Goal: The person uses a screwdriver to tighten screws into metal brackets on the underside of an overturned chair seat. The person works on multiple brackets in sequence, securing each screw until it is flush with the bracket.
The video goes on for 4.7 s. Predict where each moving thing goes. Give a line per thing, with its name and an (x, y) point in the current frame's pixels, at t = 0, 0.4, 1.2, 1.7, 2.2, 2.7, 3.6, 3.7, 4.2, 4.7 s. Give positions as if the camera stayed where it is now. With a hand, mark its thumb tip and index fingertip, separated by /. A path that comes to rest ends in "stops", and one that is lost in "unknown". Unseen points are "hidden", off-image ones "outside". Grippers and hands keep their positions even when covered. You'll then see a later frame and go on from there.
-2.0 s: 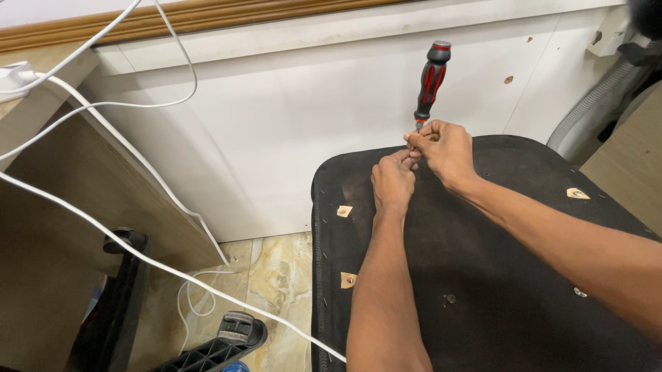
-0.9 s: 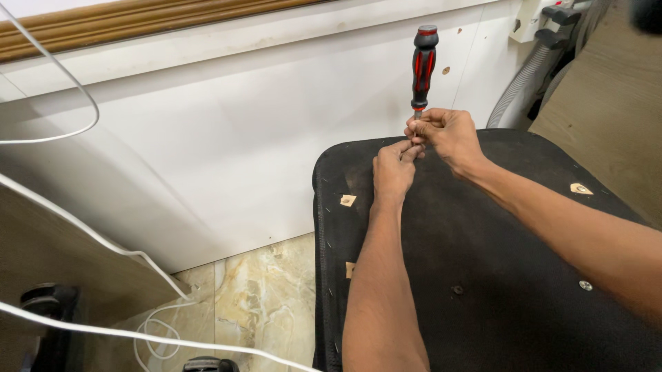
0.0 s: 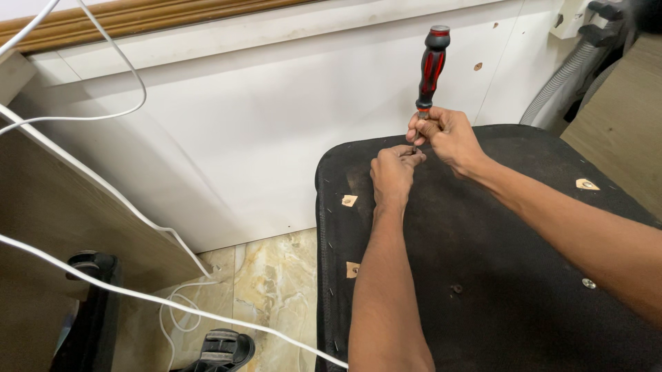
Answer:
red and black screwdriver: (429, 79) (433, 77) (415, 98) (404, 118) (389, 126) (356, 130) (328, 166) (329, 165) (356, 124) (370, 97)
small black screw: (415, 150) (413, 151) hidden hidden hidden hidden hidden hidden (349, 185) (350, 182)
left hand: (422, 156)/(418, 154) (415, 154)/(418, 151) (414, 153)/(413, 158) (409, 156)/(392, 144) (406, 158)/(397, 148) (386, 164)/(381, 163) (334, 181)/(335, 178) (336, 182)/(337, 179) (345, 178)/(342, 180) (353, 188)/(350, 187)
right hand: (418, 119)/(411, 125) (417, 121)/(417, 124) (433, 134)/(426, 142) (410, 156)/(417, 161) (405, 155)/(415, 159) (383, 155)/(384, 153) (349, 187)/(360, 190) (345, 190)/(355, 192) (363, 154)/(356, 157) (355, 144)/(352, 143)

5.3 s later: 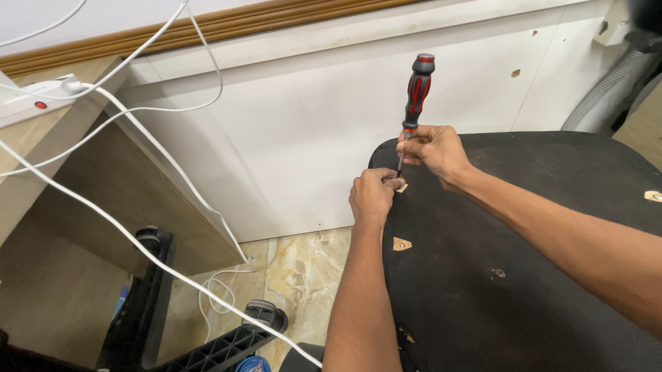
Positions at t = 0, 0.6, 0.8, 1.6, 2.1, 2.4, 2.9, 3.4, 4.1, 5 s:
red and black screwdriver: (415, 102) (424, 103) (416, 105) (401, 112) (409, 112) (401, 112) (406, 115) (403, 119) (400, 118) (414, 121)
left hand: (402, 181)/(396, 177) (412, 178)/(407, 175) (409, 172)/(406, 173) (400, 170)/(405, 167) (403, 171)/(408, 170) (407, 172)/(406, 169) (406, 173)/(406, 171) (404, 173)/(404, 172) stops
right hand: (400, 145)/(398, 143) (406, 146)/(407, 145) (402, 148)/(405, 148) (395, 150)/(387, 148) (395, 151)/(392, 147) (396, 153)/(402, 154) (399, 151)/(400, 154) (397, 157)/(400, 160) (402, 153)/(398, 152) (396, 162)/(409, 162)

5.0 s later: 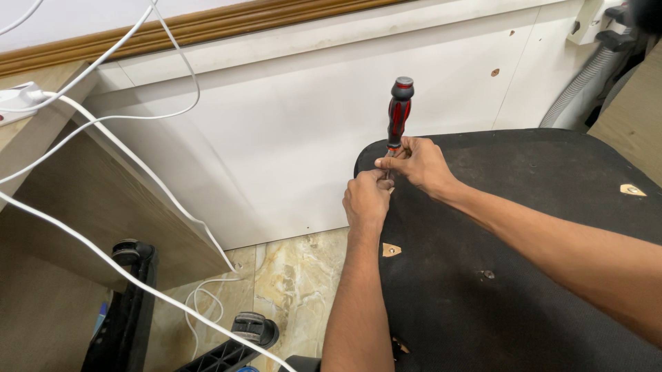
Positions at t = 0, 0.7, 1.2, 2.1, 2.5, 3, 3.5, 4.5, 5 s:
red and black screwdriver: (397, 122) (387, 121) (385, 120) (391, 116) (393, 117) (393, 119) (382, 122) stops
right hand: (380, 164)/(393, 164) (379, 162)/(389, 161) (377, 162)/(386, 164) (380, 155)/(376, 157) (379, 161)/(388, 161) (384, 161)/(387, 163) stops

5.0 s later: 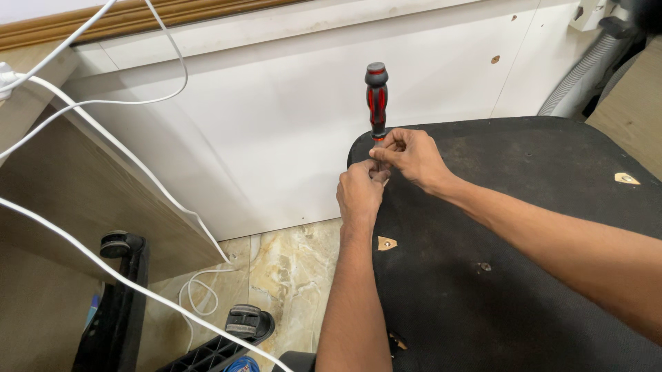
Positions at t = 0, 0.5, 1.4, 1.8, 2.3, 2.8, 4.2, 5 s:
red and black screwdriver: (378, 111) (382, 110) (380, 106) (376, 102) (376, 103) (355, 107) (330, 112) (316, 120)
left hand: (387, 172)/(383, 170) (385, 172)/(381, 170) (383, 170)/(382, 171) (382, 169)/(378, 167) (374, 169)/(372, 167) (362, 174)/(361, 171) (343, 182)/(338, 178) (334, 188)/(332, 185)
right hand: (376, 152)/(383, 155) (375, 153)/(379, 153) (373, 150)/(373, 153) (369, 150)/(379, 153) (367, 150)/(375, 153) (354, 152)/(352, 156) (330, 161)/(336, 163) (317, 166)/(327, 169)

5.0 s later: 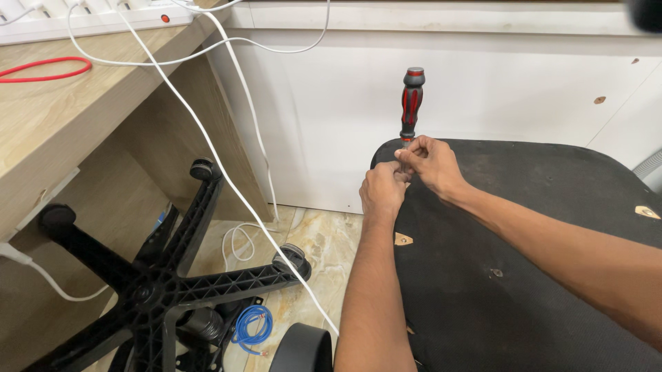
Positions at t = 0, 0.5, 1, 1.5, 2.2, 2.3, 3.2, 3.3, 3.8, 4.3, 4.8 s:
red and black screwdriver: (410, 113) (402, 116) (397, 116) (398, 118) (405, 115) (415, 115) (418, 125) (423, 123) (446, 123) (435, 134) (440, 135)
left hand: (407, 175)/(406, 173) (397, 180)/(397, 175) (392, 180)/(388, 172) (394, 180)/(393, 174) (397, 182)/(390, 178) (398, 179)/(388, 176) (372, 158)/(374, 165) (387, 152)/(387, 157) (435, 130)/(425, 145) (420, 130)/(411, 145) (432, 168)/(434, 165)
right hand: (398, 152)/(406, 157) (392, 157)/(394, 163) (384, 156)/(390, 164) (387, 159)/(388, 166) (386, 154)/(392, 158) (392, 148)/(393, 153) (425, 153)/(428, 162) (430, 152)/(432, 160) (450, 157)/(446, 160) (441, 169)/(440, 170) (449, 163)/(448, 168)

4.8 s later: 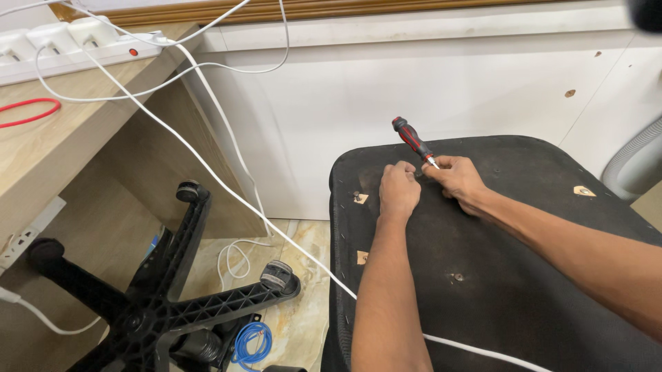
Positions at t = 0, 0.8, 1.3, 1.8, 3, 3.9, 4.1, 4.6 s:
red and black screwdriver: (414, 141) (394, 142) (357, 145) (363, 145) (406, 150) (424, 141) (463, 125) (468, 105)
left hand: (409, 172)/(412, 170) (378, 153)/(380, 153) (209, 158)/(207, 150) (296, 190)/(298, 184) (421, 177)/(419, 177) (427, 176)/(424, 179) (428, 177)/(426, 179) (428, 176)/(425, 174)
right hand: (424, 167)/(424, 172) (406, 168)/(407, 171) (372, 172)/(373, 172) (378, 171)/(379, 174) (425, 174)/(428, 171) (443, 164)/(435, 169) (444, 158)/(446, 157) (441, 141)/(437, 142)

